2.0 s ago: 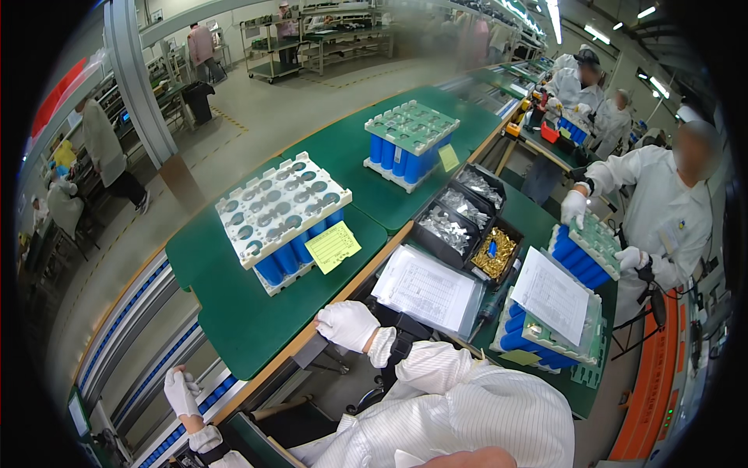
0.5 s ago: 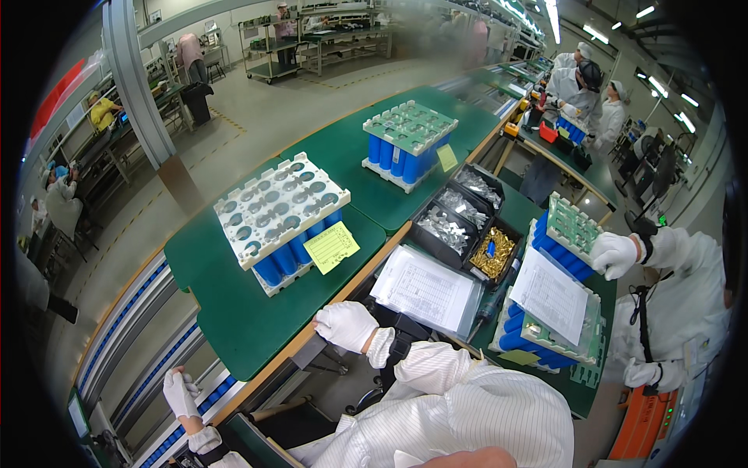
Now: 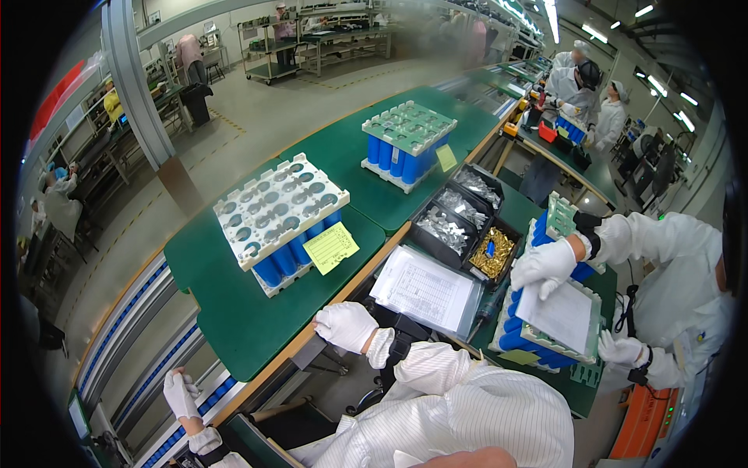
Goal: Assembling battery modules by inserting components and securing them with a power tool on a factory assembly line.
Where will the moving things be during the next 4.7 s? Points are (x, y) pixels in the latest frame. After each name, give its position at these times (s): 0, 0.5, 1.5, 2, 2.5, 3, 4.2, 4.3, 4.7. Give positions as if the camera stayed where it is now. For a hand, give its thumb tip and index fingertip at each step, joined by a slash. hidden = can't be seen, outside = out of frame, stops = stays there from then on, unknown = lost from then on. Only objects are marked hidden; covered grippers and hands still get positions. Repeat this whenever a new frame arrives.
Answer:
green perforated cover plate: (562, 216) (562, 216) (571, 225) (582, 208) (391, 366) (277, 233) (273, 206) stops
left hand: (175, 371)/(182, 370) (174, 370)/(181, 368) (173, 365)/(178, 361) (152, 358)/(159, 356) (363, 375)/(323, 338) (214, 256)/(224, 262) (224, 233)/(222, 227) stops
right hand: (319, 326)/(323, 323) (318, 323)/(326, 324) (590, 228)/(594, 227) (621, 217)/(617, 217) (381, 316)/(376, 306) (366, 202)/(352, 189) (329, 182)/(325, 177) (330, 182)/(325, 178) (357, 184)/(350, 181)

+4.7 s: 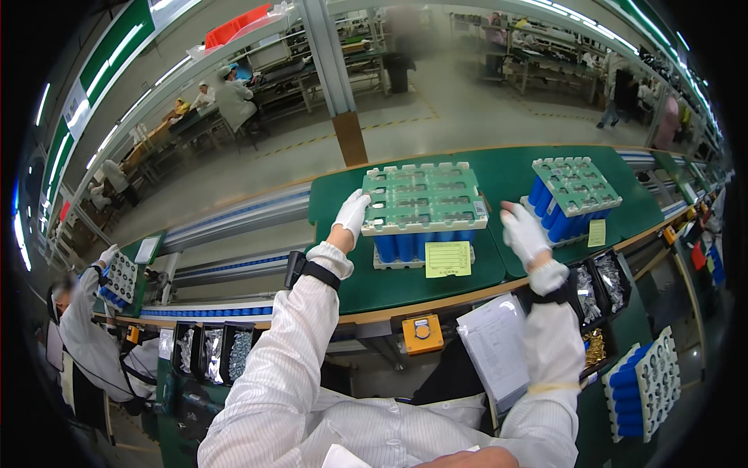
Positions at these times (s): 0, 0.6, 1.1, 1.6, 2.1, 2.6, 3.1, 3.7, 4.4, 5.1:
blue-cell battery module with white frame: (640, 386) (640, 383) (640, 379) (632, 404) (611, 420) (607, 417) (567, 459) (588, 437) (589, 450) (584, 454)
green perforated cover plate: outside outside outside outside outside outside outside outside outside (602, 452)
left hand: (367, 196)/(367, 190) (361, 191)/(369, 193) (356, 190)/(363, 194) (357, 187)/(364, 190) (363, 187)/(371, 190) (347, 192)/(347, 184) (523, 461)/(543, 435) (565, 448)/(581, 435) (563, 454)/(562, 454) (567, 435)/(579, 410)
right hand: (503, 215)/(500, 209) (687, 352)/(684, 361) (680, 347)/(674, 362) (672, 385)/(666, 395) (619, 433)/(621, 433) (650, 402)/(647, 411) outside outside unknown

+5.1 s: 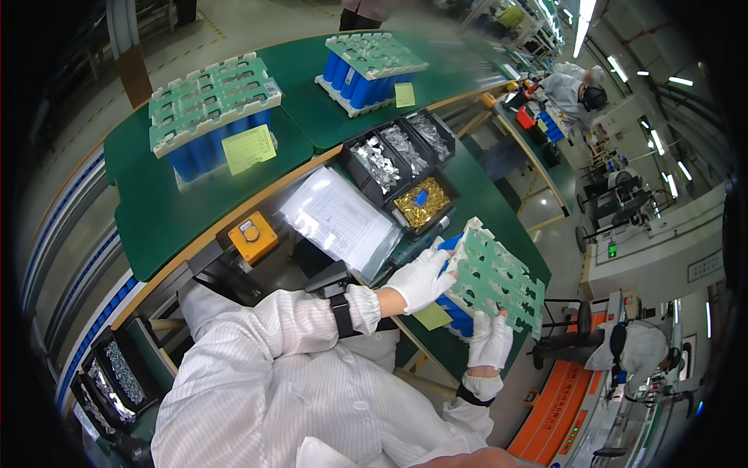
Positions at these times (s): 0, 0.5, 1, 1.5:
blue-cell battery module with white frame: (479, 290) (476, 287) (460, 290) (460, 290)
green perforated cover plate: (499, 281) (486, 278) (471, 281) (471, 281)
left hand: (452, 276)/(449, 251) (447, 265)/(446, 257) (401, 163)/(398, 158) (404, 165)/(406, 159)
right hand: (505, 310)/(503, 300) (546, 315)/(525, 308) (430, 208)/(427, 201) (413, 224)/(417, 229)

